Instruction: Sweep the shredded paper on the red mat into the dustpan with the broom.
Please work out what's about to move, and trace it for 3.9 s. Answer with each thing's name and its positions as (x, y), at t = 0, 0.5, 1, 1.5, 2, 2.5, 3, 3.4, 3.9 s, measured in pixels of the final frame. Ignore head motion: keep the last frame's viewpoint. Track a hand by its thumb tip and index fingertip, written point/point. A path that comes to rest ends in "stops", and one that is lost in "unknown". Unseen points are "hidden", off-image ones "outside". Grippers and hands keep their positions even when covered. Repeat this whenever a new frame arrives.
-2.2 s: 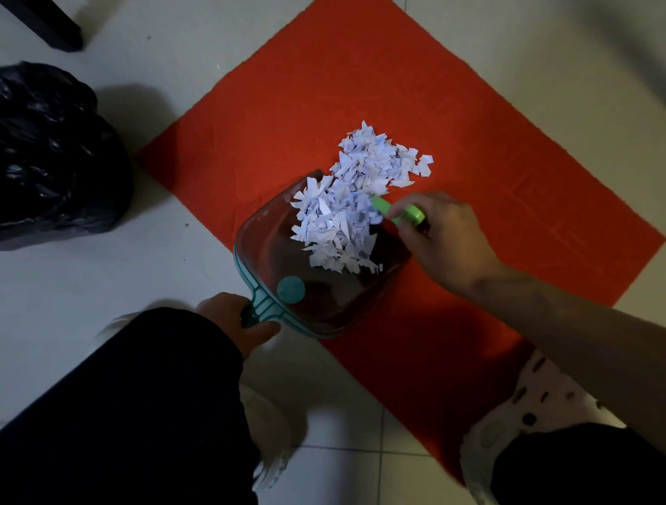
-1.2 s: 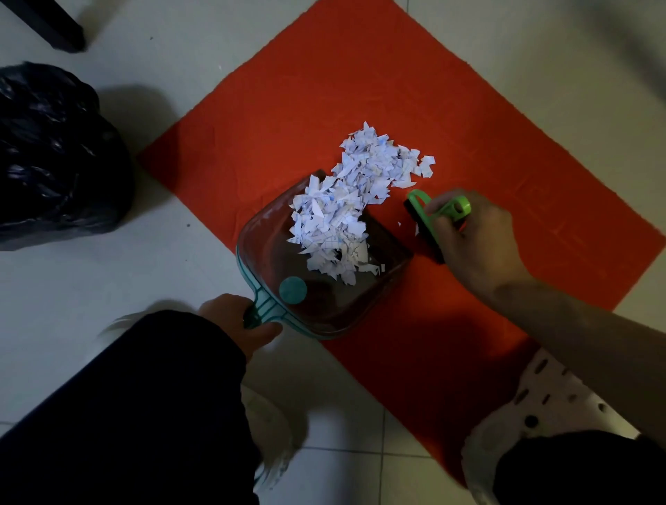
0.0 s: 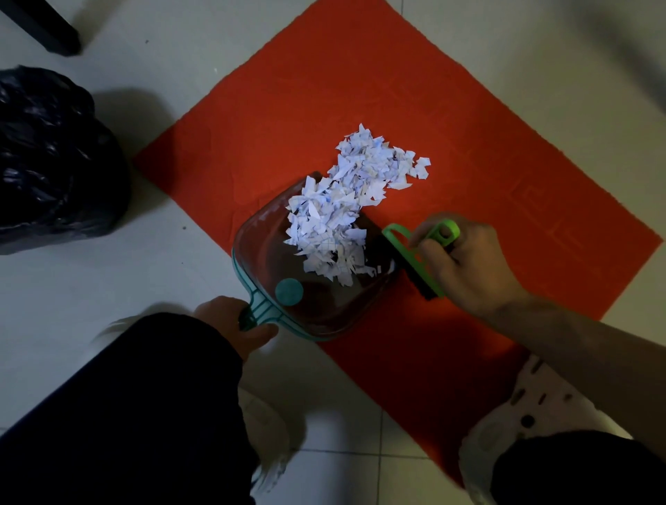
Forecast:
small green hand broom: (418, 250) (423, 247) (416, 243) (415, 243) (421, 242) (439, 199) (441, 162) (445, 160) (435, 172)
right hand: (424, 235)/(412, 240) (433, 232)/(418, 239) (425, 234)/(412, 242) (424, 238)/(414, 247) (430, 234)/(415, 240) (448, 201)/(432, 194) (450, 160)/(438, 158) (453, 154)/(441, 154) (444, 155)/(437, 163)

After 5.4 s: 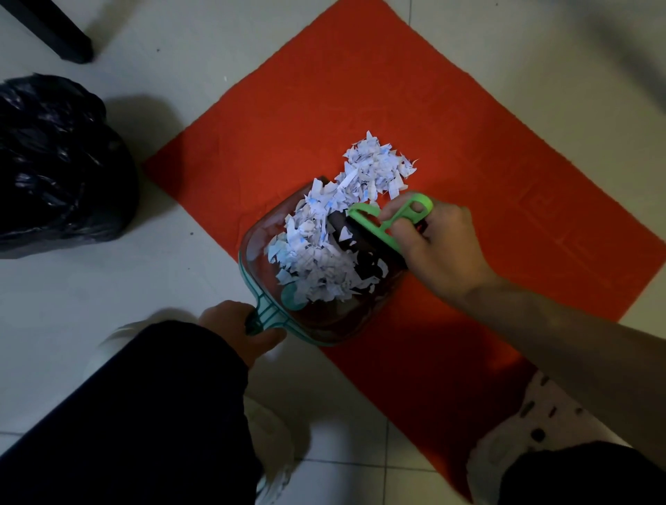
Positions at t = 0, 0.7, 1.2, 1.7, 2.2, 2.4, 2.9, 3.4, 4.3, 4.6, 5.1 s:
small green hand broom: (385, 222) (424, 168) (422, 173) (407, 187) (387, 201) (382, 200) (426, 157) (421, 165) (330, 143) (359, 163) (386, 118)
right hand: (400, 217)/(380, 219) (431, 163)/(426, 162) (426, 164)/(421, 165) (415, 184)/(405, 181) (394, 198)/(382, 195) (397, 195)/(379, 194) (437, 148)/(426, 146) (436, 149)/(419, 154) (356, 145)/(326, 142) (381, 163)/(359, 165) (410, 120)/(381, 114)

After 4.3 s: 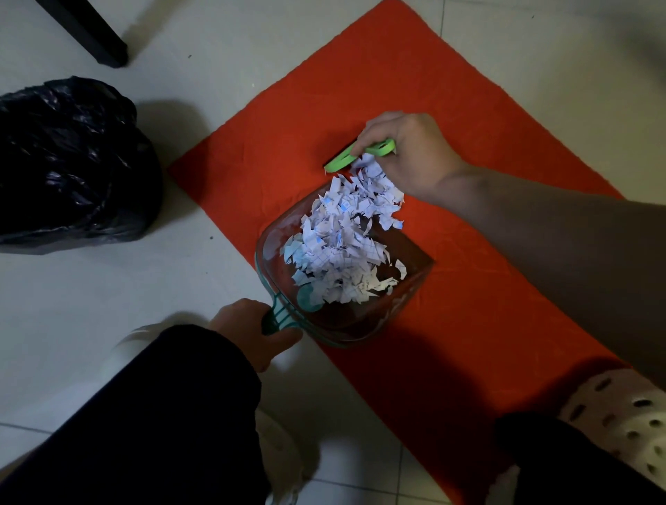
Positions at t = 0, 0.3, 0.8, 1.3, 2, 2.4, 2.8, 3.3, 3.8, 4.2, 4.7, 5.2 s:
small green hand broom: (357, 153) (385, 175) (416, 130) (423, 147) (390, 161) (424, 177) (467, 176) (465, 181) (456, 168) (422, 178) (412, 188) (407, 210)
pile of shredded white paper: (346, 232) (344, 233) (355, 224) (354, 227) (351, 232) (349, 235) (353, 237) (354, 236) (353, 237) (352, 238) (352, 245) (351, 247)
right hand: (383, 156)/(353, 151) (408, 176)/(386, 177) (441, 133)/(411, 126) (448, 149)/(417, 148) (413, 162)/(384, 159) (447, 177)/(421, 173) (479, 171)/(467, 164) (476, 165)/(465, 165) (466, 162)/(455, 155) (433, 170)/(419, 169) (428, 186)/(407, 182) (417, 203)/(407, 203)

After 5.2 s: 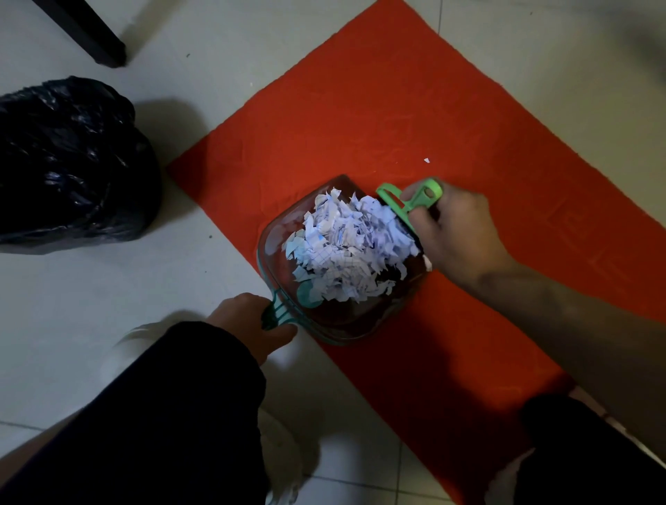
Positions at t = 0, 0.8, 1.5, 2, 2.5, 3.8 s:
translucent teal dustpan: (332, 267) (332, 267) (332, 267) (332, 267) (331, 267) (317, 273)
small green hand broom: (405, 207) (426, 185) (424, 166) (412, 181) (401, 208) (391, 202)
pile of shredded white paper: (349, 245) (351, 245) (350, 245) (349, 246) (347, 247) (321, 266)
left hand: (292, 316)/(268, 329) (294, 316)/(269, 329) (294, 315)/(267, 328) (295, 319)/(270, 332) (292, 316)/(264, 327) (275, 323)/(255, 332)
right hand: (414, 200)/(405, 200) (442, 175)/(426, 171) (436, 152)/(421, 154) (428, 166)/(411, 167) (412, 198)/(401, 201) (398, 196)/(390, 199)

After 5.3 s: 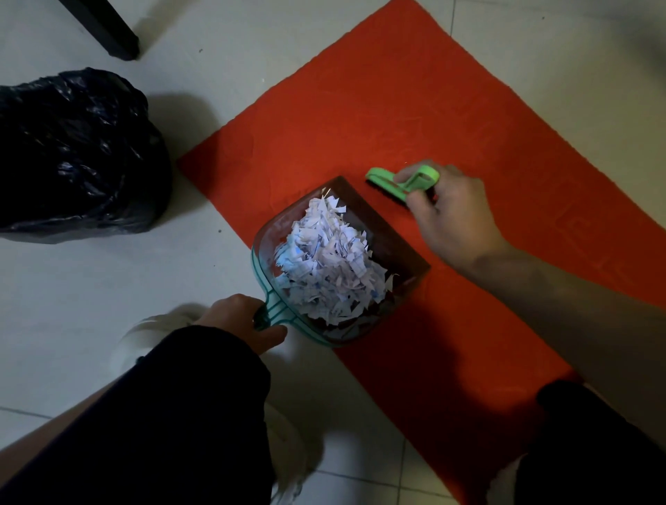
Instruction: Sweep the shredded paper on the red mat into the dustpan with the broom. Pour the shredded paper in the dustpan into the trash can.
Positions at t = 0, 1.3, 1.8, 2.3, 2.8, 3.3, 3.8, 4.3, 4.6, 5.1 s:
translucent teal dustpan: (328, 269) (328, 269) (315, 270) (302, 271) (207, 194) outside outside outside outside outside
small green hand broom: (400, 185) (398, 196) (416, 189) (352, 186) (263, 39) outside outside outside outside outside
pile of shredded white paper: (331, 261) (330, 262) (318, 263) (305, 264) (200, 175) outside outside outside outside outside
right hand: (413, 183)/(396, 176) (416, 196)/(391, 193) (430, 187)/(412, 182) (370, 186)/(345, 180) outside outside outside outside outside outside

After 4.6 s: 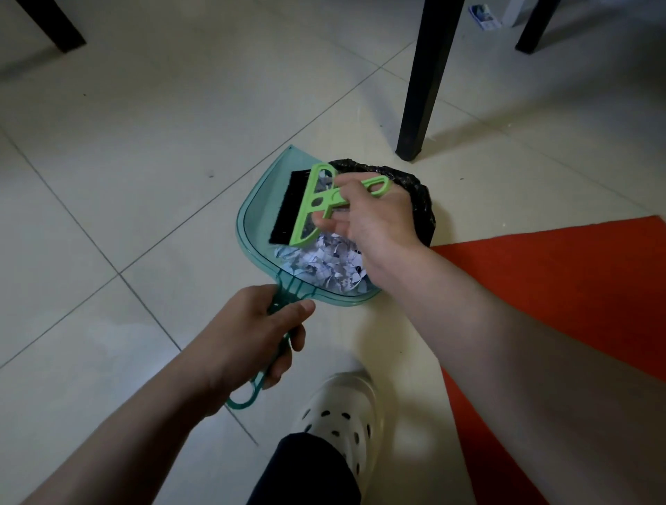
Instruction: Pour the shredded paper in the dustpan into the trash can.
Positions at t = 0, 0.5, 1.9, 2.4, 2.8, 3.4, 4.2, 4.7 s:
translucent teal dustpan: (310, 235) (310, 230) (298, 221) (294, 224) (289, 228) (278, 230) (264, 231) (261, 229)
small green hand broom: (315, 201) (327, 182) (332, 219) (335, 223) (360, 203) (380, 178) (379, 171) (363, 170)
pile of shredded white paper: (328, 257) (330, 249) (340, 206) (340, 212) (372, 226) stops
left hand: (313, 302)/(300, 327) (308, 292)/(305, 313) (296, 274)/(310, 282) (292, 279)/(309, 286) (285, 283)/(302, 291) (270, 287)/(291, 292) (252, 293)/(275, 297) (250, 294)/(273, 296)
right hand: (342, 191)/(332, 188) (355, 171)/(353, 172) (355, 218)/(344, 203) (357, 216)/(347, 202) (375, 199)/(367, 187) (393, 172)/(383, 160) (394, 161)/(381, 150) (380, 164)/(363, 155)

